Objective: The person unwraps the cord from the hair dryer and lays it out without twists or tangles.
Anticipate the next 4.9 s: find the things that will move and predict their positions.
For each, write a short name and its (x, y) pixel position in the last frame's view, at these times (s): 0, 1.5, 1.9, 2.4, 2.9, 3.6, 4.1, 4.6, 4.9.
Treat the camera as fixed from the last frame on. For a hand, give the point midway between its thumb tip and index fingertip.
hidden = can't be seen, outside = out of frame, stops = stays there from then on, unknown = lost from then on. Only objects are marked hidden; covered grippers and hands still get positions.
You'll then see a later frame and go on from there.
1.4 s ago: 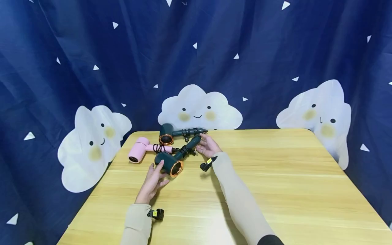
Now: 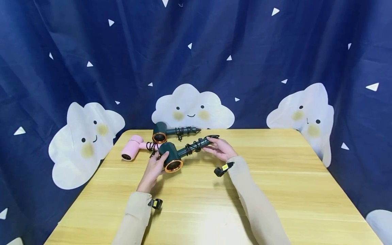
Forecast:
dark green hair dryer with black cord: (182, 152) (199, 143) (197, 144) (195, 147) (193, 146) (194, 148) (195, 150) (196, 152) (197, 153)
left hand: (163, 151) (182, 136) (186, 141) (187, 144) (185, 146) (187, 148) (187, 149) (189, 151) (190, 152)
right hand: (205, 139) (226, 138) (224, 139) (222, 140) (220, 142) (225, 143) (230, 142) (225, 145) (225, 145)

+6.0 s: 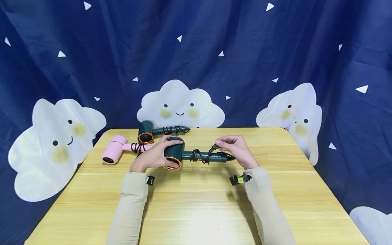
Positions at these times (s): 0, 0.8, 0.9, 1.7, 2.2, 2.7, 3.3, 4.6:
dark green hair dryer with black cord: (187, 156) (186, 154) (185, 154) (183, 150) (180, 149) (179, 147) (181, 149) (185, 152)
left hand: (180, 154) (179, 153) (178, 153) (174, 151) (171, 149) (169, 148) (171, 149) (176, 152)
right hand: (215, 142) (206, 147) (204, 149) (193, 171) (191, 175) (195, 170) (205, 159) (223, 136)

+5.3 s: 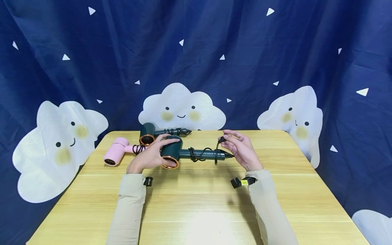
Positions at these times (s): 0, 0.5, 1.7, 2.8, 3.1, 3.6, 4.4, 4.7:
left hand: (177, 153) (175, 152) (173, 151) (170, 149) (169, 149) (170, 149) stops
right hand: (223, 134) (214, 138) (196, 171) (201, 178) (204, 175) (210, 161) (223, 143) (225, 138)

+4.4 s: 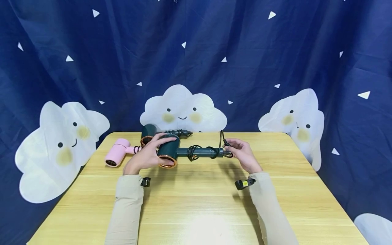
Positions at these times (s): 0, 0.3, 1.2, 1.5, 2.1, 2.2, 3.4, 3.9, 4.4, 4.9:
right hand: (225, 144) (227, 139) (215, 143) (208, 151) (203, 165) (202, 169) (202, 173) (216, 157) (224, 150) (226, 144)

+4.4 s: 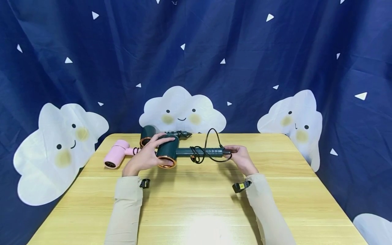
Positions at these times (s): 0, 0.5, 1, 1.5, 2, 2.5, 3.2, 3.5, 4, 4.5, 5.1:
right hand: (223, 151) (225, 145) (227, 140) (225, 137) (216, 142) (207, 153) (200, 167) (198, 165) (199, 172) (201, 178) (208, 175)

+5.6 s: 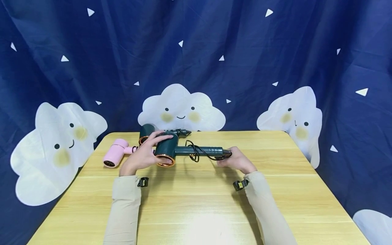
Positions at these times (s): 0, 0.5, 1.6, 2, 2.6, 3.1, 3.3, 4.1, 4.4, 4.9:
right hand: (216, 163) (222, 146) (225, 133) (222, 134) (215, 140) (210, 149) (207, 152) (198, 161) (196, 166) (195, 172)

